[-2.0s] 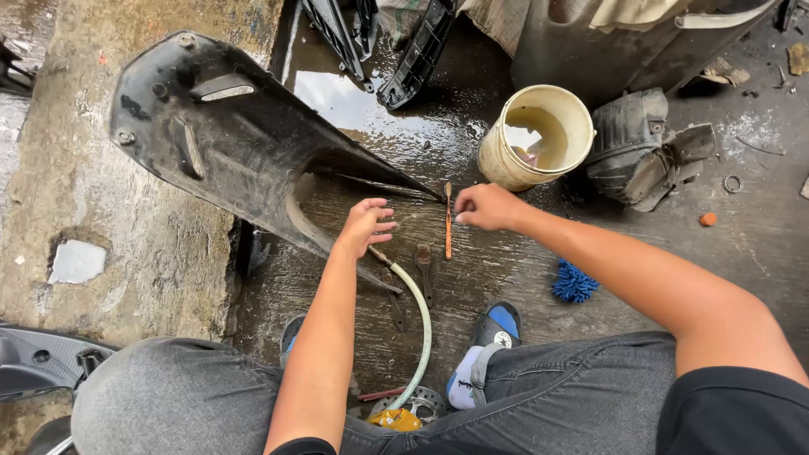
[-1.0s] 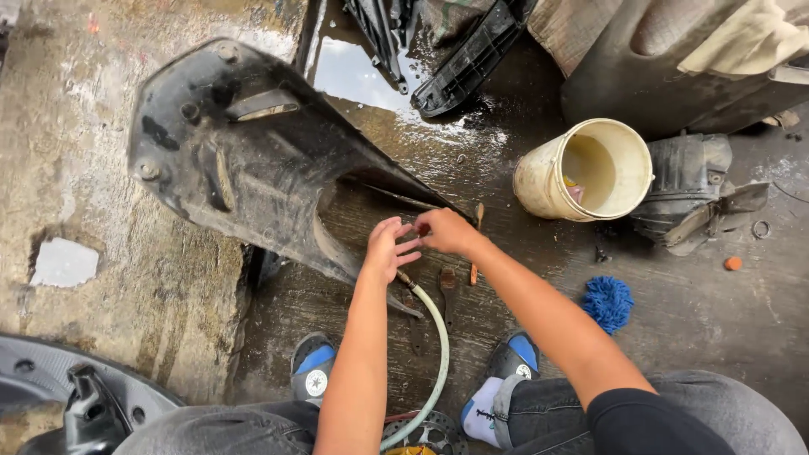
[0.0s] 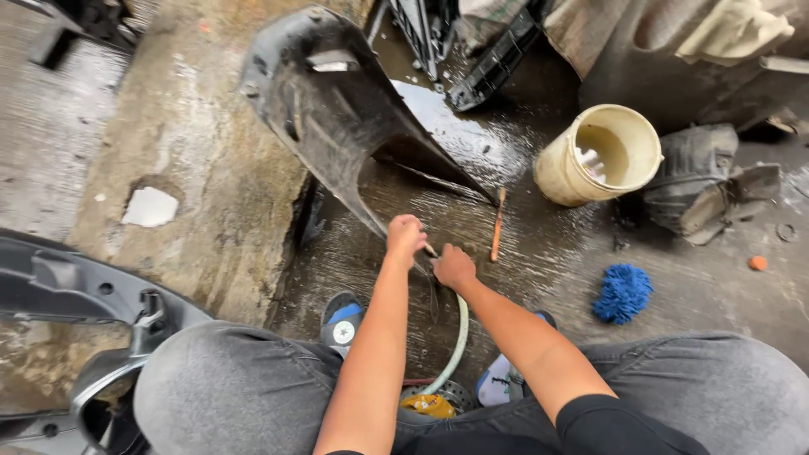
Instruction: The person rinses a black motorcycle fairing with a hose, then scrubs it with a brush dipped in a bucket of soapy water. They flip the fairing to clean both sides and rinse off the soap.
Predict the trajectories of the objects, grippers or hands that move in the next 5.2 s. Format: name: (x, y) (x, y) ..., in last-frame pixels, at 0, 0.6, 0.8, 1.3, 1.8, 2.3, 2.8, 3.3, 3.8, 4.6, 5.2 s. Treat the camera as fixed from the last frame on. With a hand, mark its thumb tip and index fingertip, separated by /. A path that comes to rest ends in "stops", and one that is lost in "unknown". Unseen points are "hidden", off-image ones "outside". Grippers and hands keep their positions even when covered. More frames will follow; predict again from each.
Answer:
black motorcycle fairing: (348, 120) (348, 120) (348, 120) (348, 120) (338, 143) (372, 145) (373, 151) (378, 142) (380, 135) (374, 145) (379, 143)
pale green hose with brass nozzle: (463, 316) (450, 315) (441, 323) (434, 327) (443, 333) (463, 342) (434, 313) (426, 324) (465, 341) (404, 337) (389, 311)
left hand: (418, 224)/(419, 222) (425, 222)/(429, 224) (419, 225)/(410, 229) (393, 223)/(389, 227) (251, 119)/(198, 110) (308, 126)/(292, 98) (310, 138)/(296, 114) (311, 128)/(293, 108) (305, 122)/(284, 102) (302, 135)/(282, 113) (311, 129)/(295, 109)
right hand: (434, 259)/(448, 256) (431, 253)/(436, 250) (415, 251)/(423, 248) (404, 262)/(405, 250) (423, 257)/(426, 242) (445, 244)/(448, 225) (423, 177)/(428, 154) (377, 192)/(375, 168) (395, 240)/(391, 226) (372, 197)/(381, 172) (378, 171)/(387, 150)

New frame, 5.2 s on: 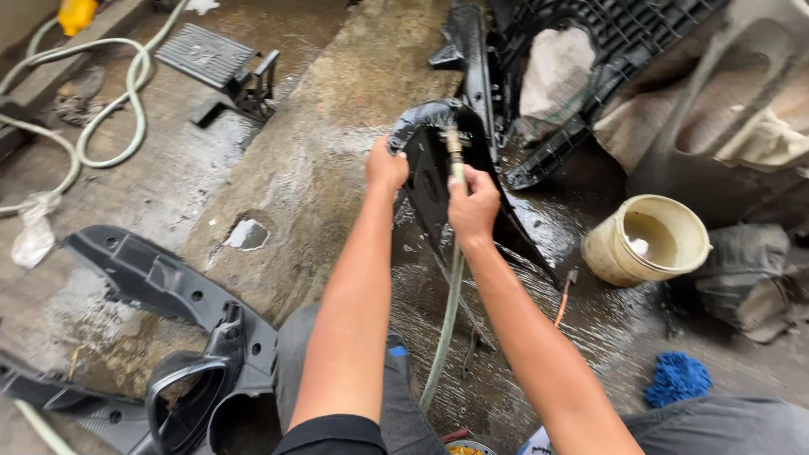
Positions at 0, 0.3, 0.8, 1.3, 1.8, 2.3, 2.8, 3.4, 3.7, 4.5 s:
black motorcycle fairing: (445, 177) (456, 166) (435, 171) (430, 172) (431, 170) (425, 167) (419, 163) (419, 164) (416, 168) (429, 172)
pale green hose with brass nozzle: (456, 272) (470, 278) (493, 336) (515, 400) (532, 403) (492, 367) (509, 370) (501, 352) (478, 331) (485, 330)
left hand: (402, 153)/(392, 139) (403, 148)/(388, 135) (418, 217)/(400, 210) (422, 255)/(419, 252) (422, 253)/(419, 254) (422, 251)/(413, 249) (422, 245)/(411, 243) (417, 247)/(412, 245) (421, 250)/(414, 250) (426, 251)/(423, 255)
right hand: (454, 180)/(462, 167) (446, 197)/(451, 182) (454, 261)/(454, 246) (472, 313)/(469, 302) (488, 321)/(486, 316) (460, 276)/(460, 266) (475, 286)/(472, 280) (471, 271)/(468, 260) (467, 246)/(472, 234) (498, 256)/(507, 250)

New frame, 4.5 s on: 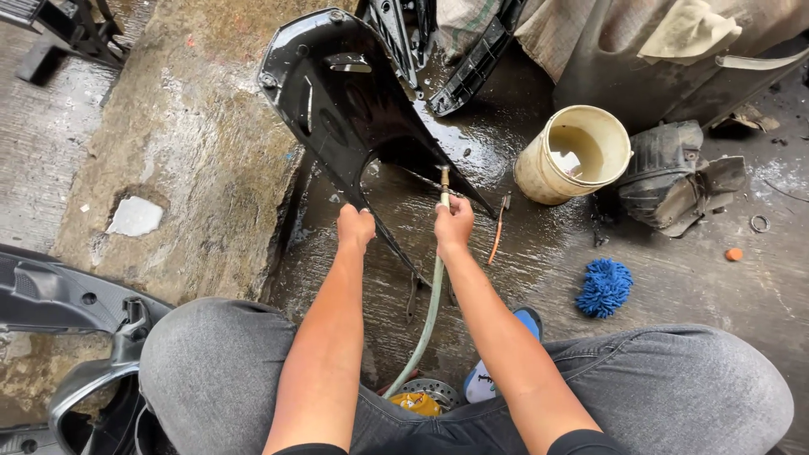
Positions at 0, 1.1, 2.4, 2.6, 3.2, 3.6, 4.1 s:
black motorcycle fairing: (354, 120) (353, 113) (359, 122) (361, 115) (383, 80) (421, 143) (426, 166)
pale green hose with brass nozzle: (437, 281) (433, 294) (425, 304) (429, 302) (438, 303) (452, 314) (447, 303)
left hand: (363, 212)/(362, 216) (363, 210)/(364, 214) (339, 171)/(334, 169) (344, 169)/(334, 166) (391, 89)/(404, 53) (448, 155)/(462, 138) (436, 191)/(449, 167)
right hand: (441, 204)/(449, 196) (460, 225)/(472, 223) (402, 238)/(400, 228) (408, 235)/(405, 226) (428, 235)/(427, 224) (454, 249)/(455, 241) (452, 226)/(454, 220)

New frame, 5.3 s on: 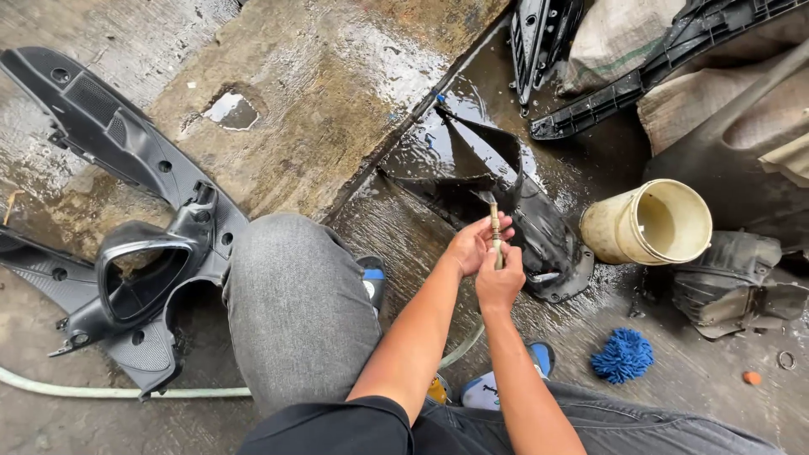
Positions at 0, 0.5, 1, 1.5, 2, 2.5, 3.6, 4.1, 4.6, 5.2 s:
black motorcycle fairing: (499, 209) (499, 209) (499, 209) (499, 209) (499, 209) (512, 208) (507, 218) (503, 216) (547, 220) (548, 228)
pale green hose with brass nozzle: (478, 334) (479, 331) (451, 311) (447, 307) (473, 328) (480, 321) (474, 338) (471, 342) (484, 331) (505, 329)
left hand: (489, 219)/(500, 213) (478, 217)/(483, 211) (410, 207)/(414, 205) (415, 194)/(420, 174) (421, 208)/(402, 180) (493, 206)/(495, 168) (429, 208)/(423, 202) (466, 219)/(448, 218) (549, 212)/(561, 201) (551, 206)/(550, 196)
right hand: (493, 251)/(499, 246) (481, 248)/(486, 245) (428, 230)/(432, 223) (438, 229)/(443, 220) (471, 254)/(479, 246) (504, 243)/(514, 240) (468, 266)/(474, 259) (485, 274)/(494, 271) (522, 274)/(530, 274) (540, 263)/(544, 259)

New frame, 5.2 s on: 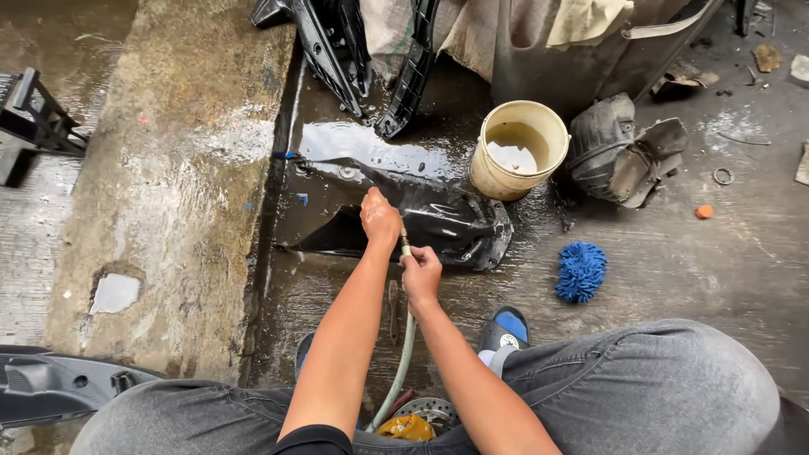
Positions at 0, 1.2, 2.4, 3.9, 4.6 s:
black motorcycle fairing: (411, 215) (346, 178) (309, 206) (357, 218) (322, 259)
pale green hose with brass nozzle: (410, 331) (393, 330) (372, 307) (420, 360) (397, 384)
left hand: (383, 205)/(378, 196) (334, 191)/(328, 213) (325, 224)/(327, 243) (339, 233)/(316, 248) (342, 266)/(344, 273)
right hand: (405, 257)/(408, 250) (354, 250)/(356, 237) (333, 238)/(336, 222) (428, 284)/(442, 278) (354, 309)/(359, 295)

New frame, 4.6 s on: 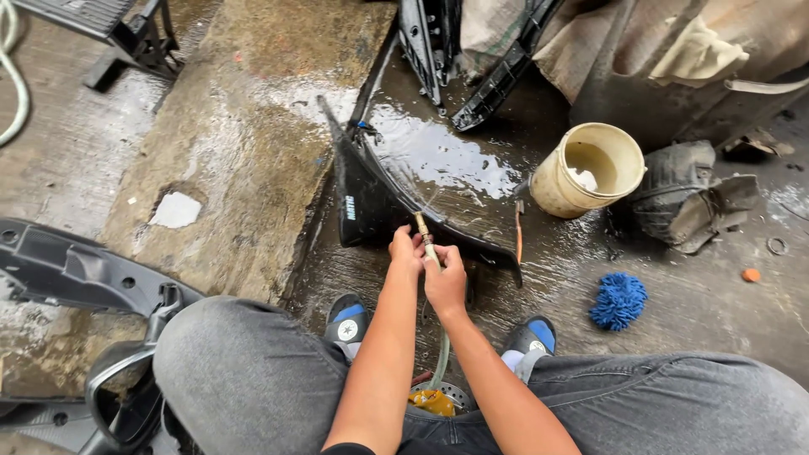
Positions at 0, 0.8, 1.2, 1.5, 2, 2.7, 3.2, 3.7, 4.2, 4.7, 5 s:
black motorcycle fairing: (398, 209) (391, 211) (391, 211) (391, 211) (398, 218) (398, 199) (400, 148) (409, 124) (414, 131) stops
pale green hose with brass nozzle: (445, 339) (448, 333) (451, 327) (463, 335) (464, 355) (475, 327) stops
dark brown paintbrush: (472, 280) (472, 280) (472, 280) (472, 280) (472, 280) (472, 280) (472, 280) (472, 280) (483, 265) (573, 127) (574, 151)
left hand: (407, 223)/(403, 232) (423, 218)/(425, 222) (425, 218)/(430, 218) (410, 213)/(403, 238) (421, 240)/(412, 247) (409, 230)/(404, 229) (368, 184)/(362, 177) (385, 171)/(383, 163) (393, 174)/(385, 170) (387, 172)/(373, 169) (391, 177)/(379, 176)
right hand: (427, 257)/(432, 247) (432, 255)/(436, 246) (435, 253)/(437, 245) (434, 281)/(433, 270) (435, 300)/(455, 275) (510, 215)/(511, 210) (526, 248)/(524, 247) (475, 279)/(476, 275) (476, 276)/(480, 274) (559, 121)/(574, 120) (562, 151)/(580, 153)

